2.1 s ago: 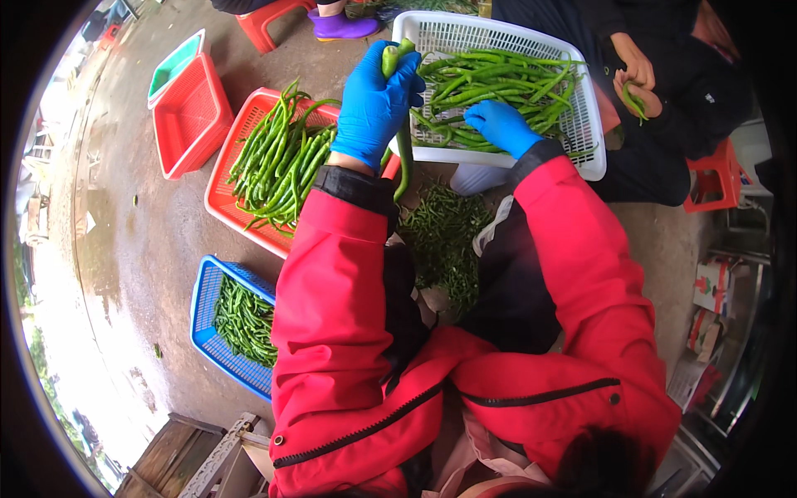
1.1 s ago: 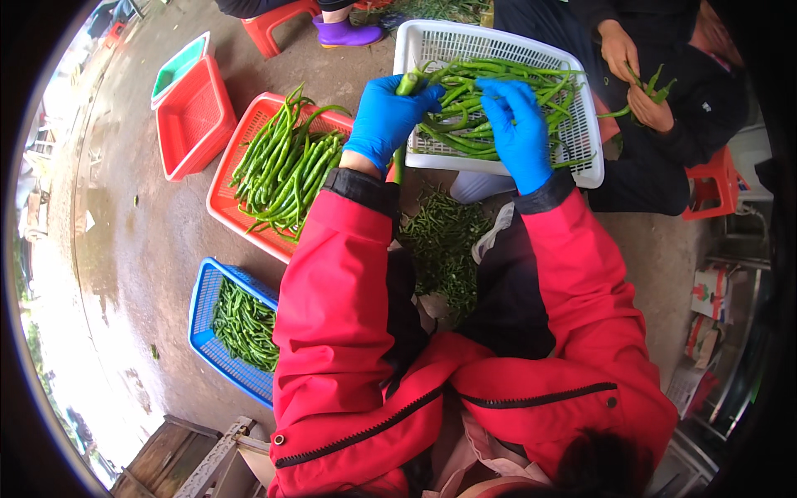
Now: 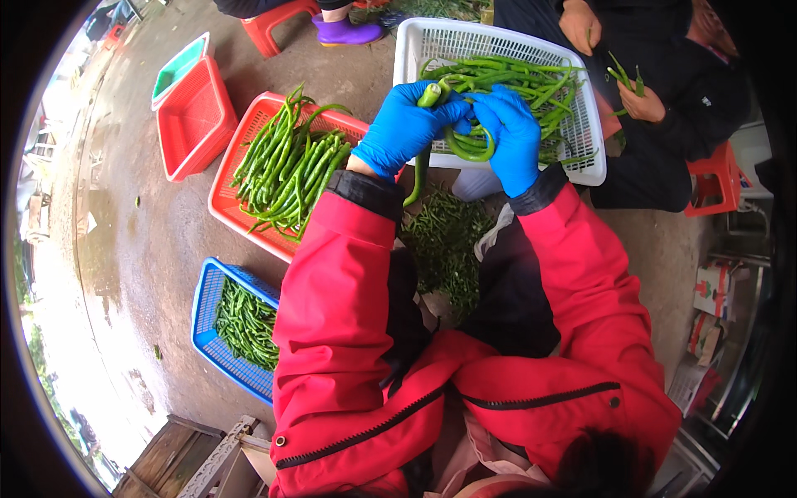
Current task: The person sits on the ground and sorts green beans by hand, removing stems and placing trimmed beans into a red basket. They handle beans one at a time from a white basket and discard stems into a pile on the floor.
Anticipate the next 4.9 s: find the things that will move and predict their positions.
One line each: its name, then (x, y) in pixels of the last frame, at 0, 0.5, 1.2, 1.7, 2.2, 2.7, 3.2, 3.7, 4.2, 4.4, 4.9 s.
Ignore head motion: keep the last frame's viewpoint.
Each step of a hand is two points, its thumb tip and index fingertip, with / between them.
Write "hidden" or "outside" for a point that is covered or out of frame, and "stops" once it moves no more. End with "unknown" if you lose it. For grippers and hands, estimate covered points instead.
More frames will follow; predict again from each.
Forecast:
bunch of long green pods: (425, 110) (406, 101) (366, 83) (387, 92) (416, 116) (426, 122) (430, 107) (390, 90) (390, 94) (374, 93) (394, 114)
curled green pod: (468, 149) (458, 134) (405, 125) hidden hidden hidden hidden hidden hidden hidden hidden
long green pod: hidden hidden (469, 115) (441, 123) (403, 121) (379, 141) (423, 156) (408, 137) (405, 139) (395, 125) hidden
long green pod: hidden hidden hidden hidden hidden hidden hidden hidden hidden (461, 126) (477, 165)
left hand: (466, 106)/(468, 106) (446, 90)/(452, 93) (405, 75)/(392, 78) (418, 76)/(424, 80) (439, 115)/(433, 102) (448, 118)/(445, 112) (453, 99)/(452, 91) (411, 75)/(411, 69) (414, 84)/(412, 80) (399, 72)/(396, 71) (422, 78)/(427, 85)
right hand: (477, 110)/(471, 95) (488, 99)/(480, 90) (474, 126)/(479, 120) (450, 161)/(440, 140) (493, 103)/(485, 78) (476, 121)/(461, 107) (478, 99)/(472, 89) (450, 137)/(453, 129) (448, 146)/(447, 141) (453, 134)/(458, 128) (473, 179)/(457, 166)

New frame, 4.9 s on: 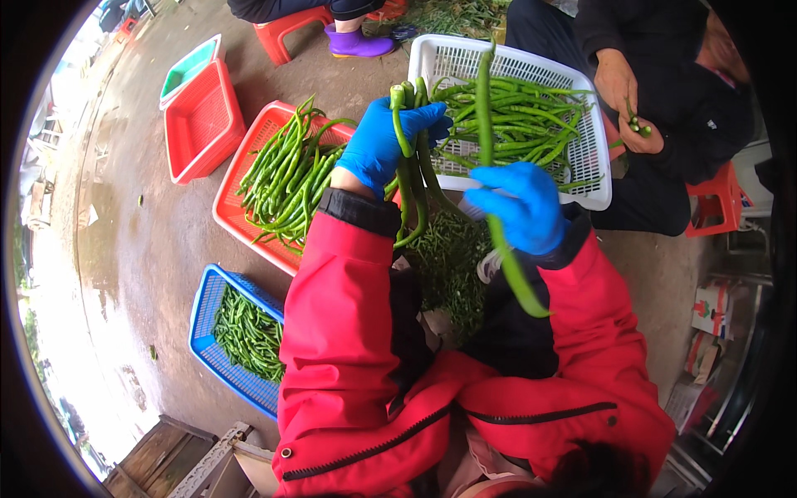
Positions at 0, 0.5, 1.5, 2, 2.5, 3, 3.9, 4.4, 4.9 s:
bunch of long green pods: (408, 137) (438, 124) (455, 142) (446, 137) (205, 151) (313, 171) hidden hidden hidden
long green pod: (489, 193) (445, 141) (454, 174) (453, 179) hidden hidden hidden hidden hidden
long green pod: hidden hidden hidden hidden hidden hidden (492, 110) (471, 111) (506, 124)
left hand: (439, 101)/(443, 109) (466, 121)/(454, 113) (482, 153)/(472, 135) (485, 142)/(475, 126) (218, 142)/(215, 131) (330, 173)/(287, 146) (480, 142)/(462, 103) (456, 132)/(443, 107) (507, 137)/(502, 112)
right hand: (484, 206)/(470, 193) (511, 139)/(508, 109) (517, 125)/(508, 112) (523, 116)/(528, 110) (488, 194)/(485, 168) (497, 142)/(498, 123) (499, 121)/(500, 113) (483, 106)/(486, 104) (545, 139)/(543, 128)

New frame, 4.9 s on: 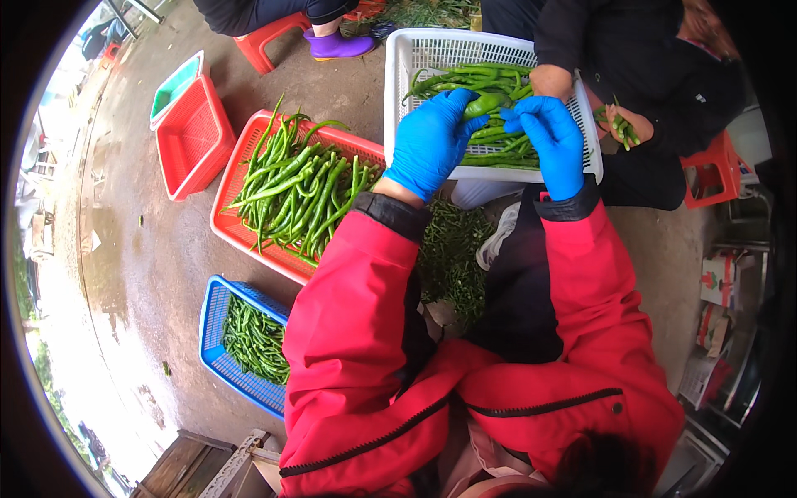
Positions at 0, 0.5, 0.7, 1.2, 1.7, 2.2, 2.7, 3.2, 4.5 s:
long green pod: (479, 107) (482, 112) (463, 122) (445, 146) (423, 175) (412, 161) (428, 104) (398, 135) (446, 120)
long green pod: hidden hidden hidden hidden hidden (473, 117) (532, 63) (418, 119) (461, 108)
left hand: (482, 121)/(474, 96) (487, 124)/(487, 100) (470, 128)/(464, 121) (456, 116)/(456, 122) (387, 87)/(409, 93) (386, 81)/(396, 75) (445, 97)/(441, 67) (438, 124)/(460, 81) (452, 125)/(448, 106)
right hand: (521, 118)/(518, 108) (501, 122)/(497, 98) (488, 131)/(473, 109) (478, 132)/(465, 112) (477, 142)/(469, 144) (462, 130)/(458, 124) (507, 76)/(518, 58) (541, 101)/(570, 83) (475, 122)/(471, 105)

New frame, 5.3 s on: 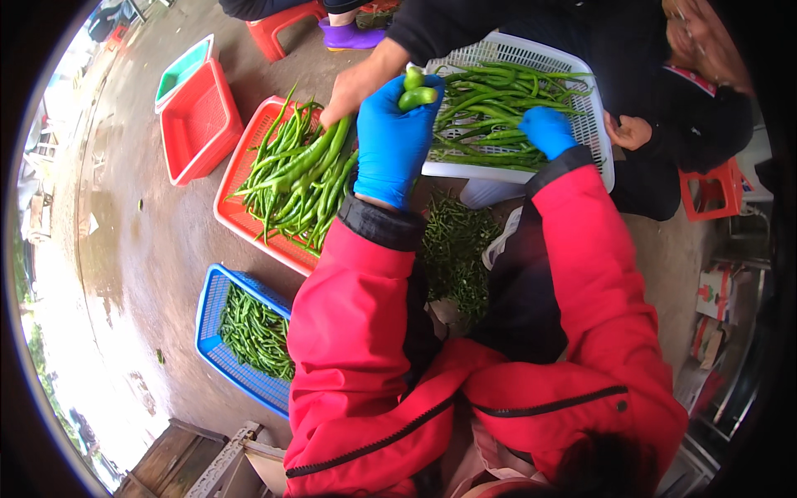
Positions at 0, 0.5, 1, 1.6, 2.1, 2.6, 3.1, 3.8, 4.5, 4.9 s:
long green pod: (417, 98) (498, 146) (427, 147) (490, 139) (415, 102) (396, 101) (388, 103) (400, 100) (476, 141) (468, 154)
long green pod: (517, 124) (447, 142) (433, 140) (492, 119) (437, 134) hidden hidden hidden hidden hidden
long green pod: hidden hidden hidden hidden hidden hidden (481, 123) (483, 134) (418, 124) (419, 152)
left hand: (439, 92)/(431, 87) (493, 147)/(514, 119) (481, 139)/(494, 112) (489, 135)/(497, 112) (444, 84)/(447, 75) (422, 92)/(413, 70) (410, 79)/(413, 76) (437, 86)/(442, 85) (468, 124)/(483, 93) (466, 144)/(473, 122)
right hand: (522, 129)/(529, 125) (525, 134)/(519, 108) (523, 127)/(516, 101) (514, 124)/(508, 107) (496, 145)/(487, 145) (479, 168)/(480, 155) (477, 132)/(482, 128) (483, 153)/(478, 140) (523, 118)/(517, 93) (515, 127)/(495, 105)

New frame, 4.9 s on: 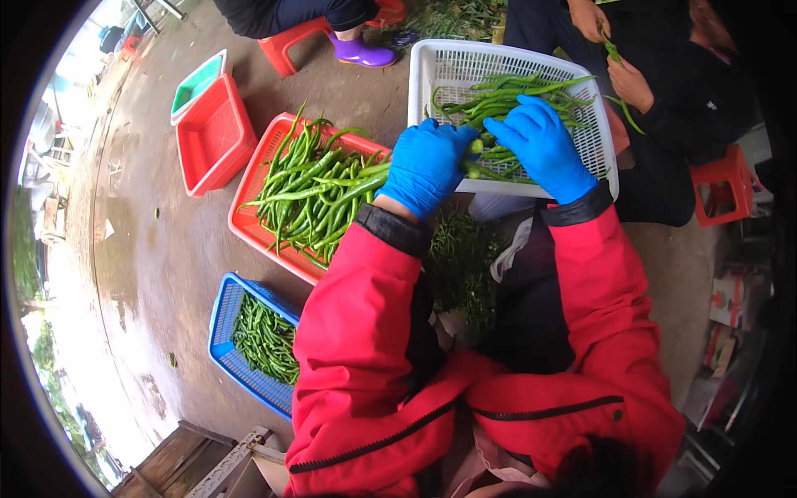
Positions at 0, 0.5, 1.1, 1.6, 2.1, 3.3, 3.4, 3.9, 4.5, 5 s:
long green pod: (466, 168) (474, 155) (213, 157) hidden hidden hidden hidden hidden hidden hidden
long green pod: (417, 168) (432, 158) (196, 186) hidden hidden hidden hidden hidden hidden hidden
long green pod: hidden hidden hidden hidden hidden hidden hidden (476, 162) (481, 94) (409, 145)
left hand: (463, 158)/(470, 137) (480, 144)/(482, 129) (213, 139)/(207, 130) (294, 148)/(261, 138) (259, 140)/(256, 141) (382, 118)/(392, 107) (383, 115)/(394, 103) (383, 107)/(396, 97) (483, 114)/(471, 97) (460, 128)/(457, 119)
right hand: (511, 140)/(489, 120) (502, 134)/(492, 115) (494, 204)/(483, 177) (485, 201)/(474, 172) (491, 168)/(488, 155) (466, 161)/(466, 156) (466, 154)/(467, 149) (476, 168)/(476, 163) (476, 122)/(478, 115) (488, 121)/(473, 99)

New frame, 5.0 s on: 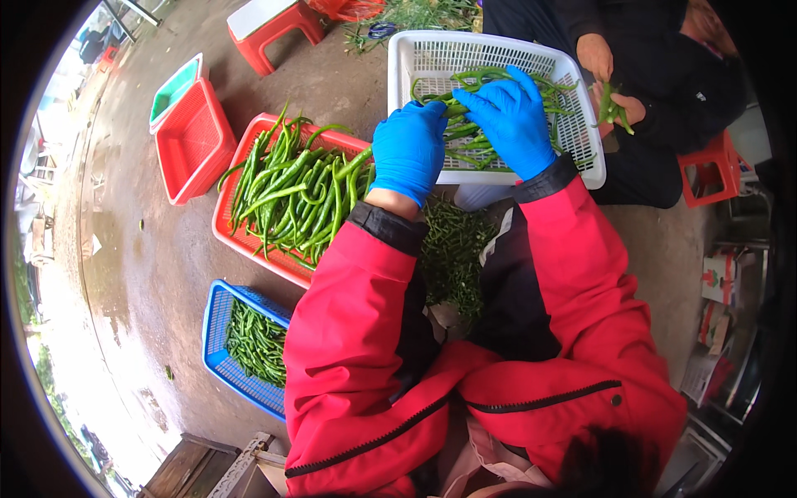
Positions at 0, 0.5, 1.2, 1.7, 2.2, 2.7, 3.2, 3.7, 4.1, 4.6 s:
long green pod: (392, 139) (416, 136) (382, 113) (431, 119) (386, 94) (387, 91) (462, 128) (430, 126) (431, 135) (435, 134)
slender green pod: hidden hidden (450, 152) (471, 136) (390, 69) (395, 67) (481, 113) (452, 92) (449, 123) (451, 122)
long-stemmed green pod: hidden hidden hidden hidden (464, 113) (491, 70) (502, 107) (483, 81) (462, 128) (462, 128)
left hand: (444, 120)/(440, 110) (458, 113)/(457, 112) (407, 86)/(404, 77) (452, 121)/(439, 99) (409, 82)/(403, 85) (427, 86)/(419, 75) (481, 127)/(479, 98) (479, 118)/(482, 94) (451, 142)/(450, 116) (455, 142)/(455, 121)
right hand: (473, 112)/(457, 90) (477, 117)/(462, 99) (468, 162)/(472, 157) (486, 113)/(485, 116) (469, 120)/(465, 106) (480, 70)/(480, 60) (506, 109)/(491, 97) (528, 124)/(537, 96) (493, 117)/(461, 100) (484, 130)/(463, 112)

